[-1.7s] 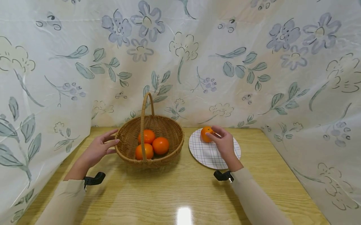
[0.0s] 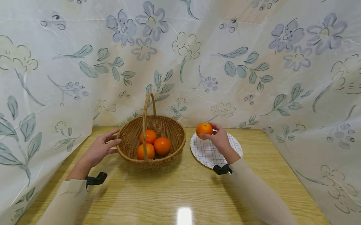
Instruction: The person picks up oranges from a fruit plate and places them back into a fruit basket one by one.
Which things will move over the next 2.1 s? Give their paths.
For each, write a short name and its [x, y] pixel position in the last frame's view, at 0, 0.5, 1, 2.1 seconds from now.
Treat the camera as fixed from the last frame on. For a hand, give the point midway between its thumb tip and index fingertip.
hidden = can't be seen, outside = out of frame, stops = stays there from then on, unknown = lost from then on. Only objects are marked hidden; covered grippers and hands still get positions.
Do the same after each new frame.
orange: [204, 131] [195, 124] [179, 119] [165, 124]
right hand: [205, 128] [196, 122] [179, 117] [166, 125]

